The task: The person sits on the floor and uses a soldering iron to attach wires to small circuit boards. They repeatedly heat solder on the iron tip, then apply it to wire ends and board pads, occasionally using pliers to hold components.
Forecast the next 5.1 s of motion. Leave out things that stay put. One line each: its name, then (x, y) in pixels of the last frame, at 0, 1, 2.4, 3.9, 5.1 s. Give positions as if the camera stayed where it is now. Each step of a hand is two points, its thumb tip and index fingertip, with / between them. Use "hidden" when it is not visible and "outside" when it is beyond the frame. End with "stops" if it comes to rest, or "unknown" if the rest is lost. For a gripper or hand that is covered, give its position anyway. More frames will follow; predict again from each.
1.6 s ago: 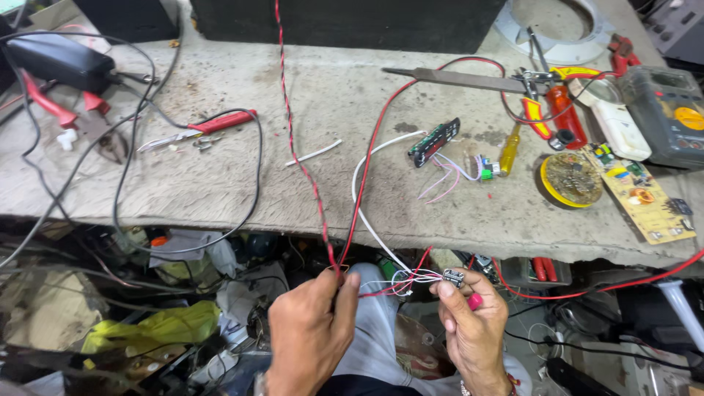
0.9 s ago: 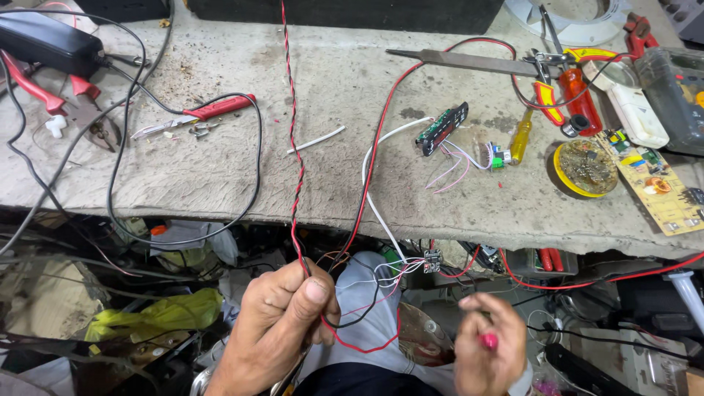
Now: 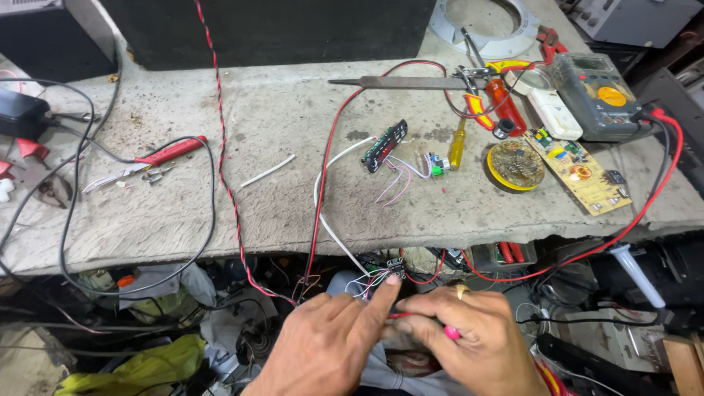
light blue soldering iron: (624, 256) (624, 256) (624, 256) (689, 315) (634, 217)
twisted red and black wire: (229, 192) (227, 184) (206, 186) (296, 144) (291, 145)
small pink-handled screwdriver: (451, 332) (468, 309) (540, 143) (452, 63) (452, 63)
left hand: (375, 335)/(383, 282) (399, 310)/(403, 302) (370, 259)/(373, 252) (525, 158)/(512, 150) (515, 159)/(508, 156)
right hand: (405, 326)/(406, 309) (426, 312)/(420, 287) (504, 137)/(518, 121) outside/(700, 330) (653, 218)/(656, 215)

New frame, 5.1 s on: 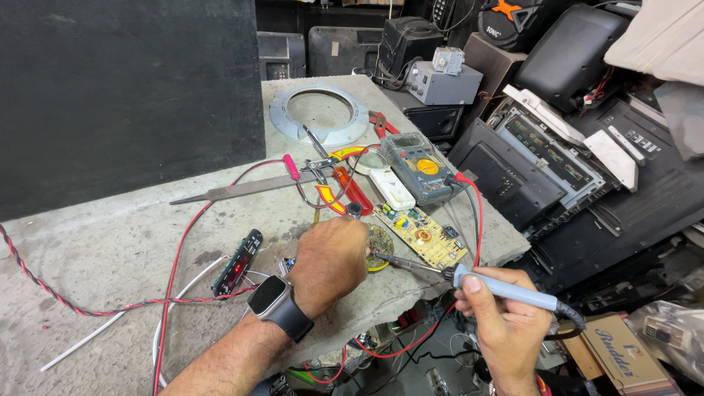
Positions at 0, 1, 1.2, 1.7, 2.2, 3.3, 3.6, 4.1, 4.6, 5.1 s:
light blue soldering iron: (464, 277) (459, 276) (458, 276) (465, 276) (468, 276) (469, 306) (468, 307) (463, 306) (463, 309) (471, 309)
twisted red and black wire: (110, 312) (111, 312) (112, 313) (111, 314) (110, 313) (100, 315) (101, 317) (96, 317) stops
right hand: (473, 278)/(477, 273) (467, 279)/(472, 270) (467, 281)/(472, 269) (472, 277)/(476, 269) (482, 279)/(485, 269) (474, 320)/(489, 302) (472, 321)/(491, 302) (464, 319)/(483, 300) (464, 323)/(484, 303) (475, 324)/(496, 305)

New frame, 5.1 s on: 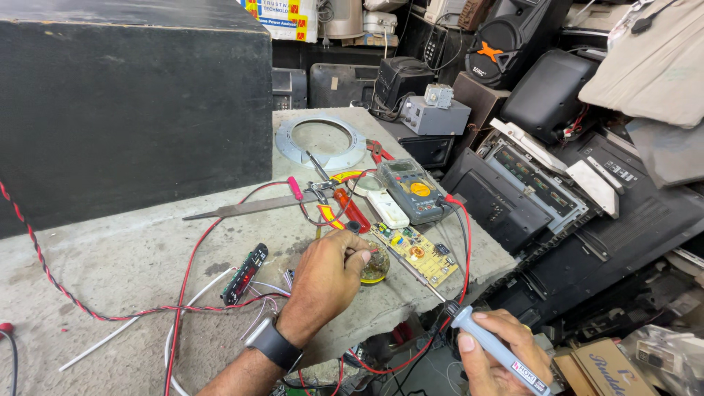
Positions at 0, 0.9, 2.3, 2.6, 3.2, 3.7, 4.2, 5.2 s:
red and yellow handled cutting pliers: (328, 194) (328, 194) (328, 194) (326, 193) (393, 119) (385, 266) (379, 381) (367, 371)
twisted red and black wire: (121, 318) (122, 316) (90, 313) (87, 316) (85, 314) (99, 315) (104, 317) (97, 319)
left hand: (367, 255)/(364, 252) (362, 255)/(359, 250) (320, 327)/(323, 320) (318, 312)/(324, 309) (315, 306)/(317, 300) (340, 322)/(343, 319) (338, 332)/(344, 331) (340, 332)/(348, 335)
right hand: (466, 331)/(485, 313) (479, 333)/(494, 321) (370, 211)/(370, 203) (336, 183)/(323, 176) (423, 133)/(427, 131) (397, 372)/(390, 352) outside/(361, 357) outside/(344, 334)

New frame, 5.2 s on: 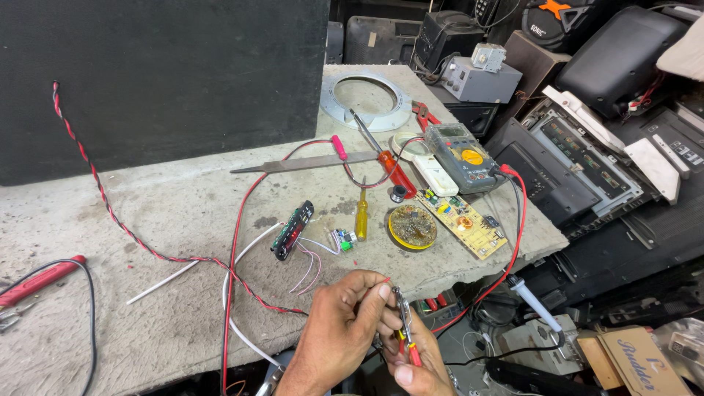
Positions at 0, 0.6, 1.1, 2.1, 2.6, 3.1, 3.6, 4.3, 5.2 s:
red and yellow handled cutting pliers: (407, 330) (406, 329) (406, 331) (411, 329) (418, 331) (421, 330) (469, 167) (443, 150) (443, 150)
twisted red and black wire: (160, 256) (160, 256) (159, 255) (160, 257) (160, 256) (159, 256) (157, 252) (185, 249) (209, 234)
left hand: (387, 290)/(393, 294) (384, 290)/(390, 295) (384, 290)/(392, 298) (386, 292)/(396, 284) (391, 300)/(401, 291) (392, 301)/(402, 295) (391, 291)/(395, 301) (409, 222)/(405, 223) (406, 229)/(412, 226)
right hand: (406, 371)/(383, 294) (406, 371)/(382, 296) (407, 370)/(384, 297) (414, 365)/(387, 299) (421, 368)/(385, 309) (422, 362)/(400, 330) (453, 185)/(485, 136) (525, 206)/(543, 183) (510, 337)/(508, 339)

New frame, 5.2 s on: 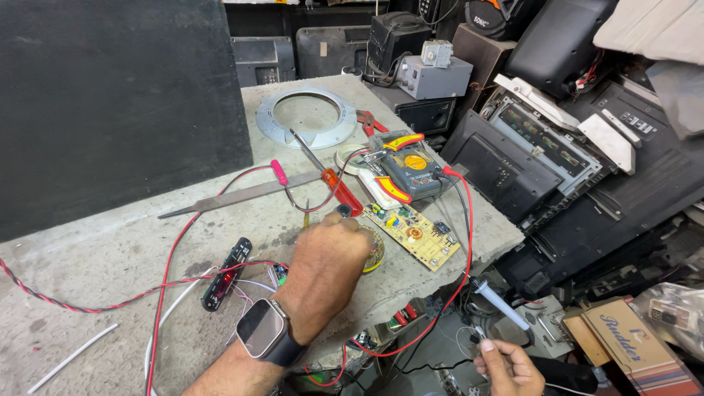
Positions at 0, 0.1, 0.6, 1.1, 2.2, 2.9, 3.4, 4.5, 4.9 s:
light blue soldering iron: (485, 290) (485, 290) (485, 290) (482, 286) (458, 336) (442, 335) (439, 336) (478, 331) (483, 323)
twisted red and black wire: (110, 307) (107, 307) (98, 311) (98, 314) (89, 307) (75, 312) (67, 315) (65, 314) (59, 318)
left hand: (347, 258)/(353, 253) (346, 256)/(352, 251) (345, 259)/(351, 254) (341, 251)/(350, 245) (327, 260)/(320, 268) (323, 258)/(314, 273) (324, 259)/(314, 274) (325, 259)/(314, 272) (323, 259)/(320, 268)
right hand: (487, 343)/(486, 344) (492, 340)/(486, 340) (500, 331)/(485, 330) (507, 307)/(496, 291) (469, 360)/(485, 340) (446, 348)/(464, 334) (444, 348)/(465, 332) (483, 349)/(506, 330) (488, 344)/(507, 328)

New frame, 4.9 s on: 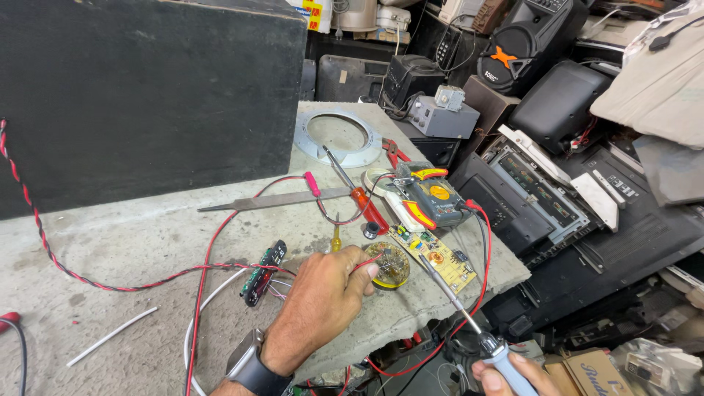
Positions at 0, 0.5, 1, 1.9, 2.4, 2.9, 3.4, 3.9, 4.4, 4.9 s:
light blue soldering iron: (495, 352) (472, 357) (469, 354) (506, 351) (507, 353) outside outside outside outside outside
twisted red and black wire: (132, 289) (133, 290) (129, 289) (135, 290) (71, 329) (123, 341) (139, 331) (142, 326) (140, 321) (121, 314)
left hand: (374, 268)/(367, 277) (380, 273)/(384, 266) (380, 274)/(385, 264) (387, 272)/(389, 261) (308, 266)/(314, 252) outside outside outside outside outside
right hand: (495, 374)/(514, 360) (479, 384)/(493, 360) (477, 379)/(491, 357) (521, 359)/(506, 349) (508, 364)/(486, 340) outside outside outside outside outside

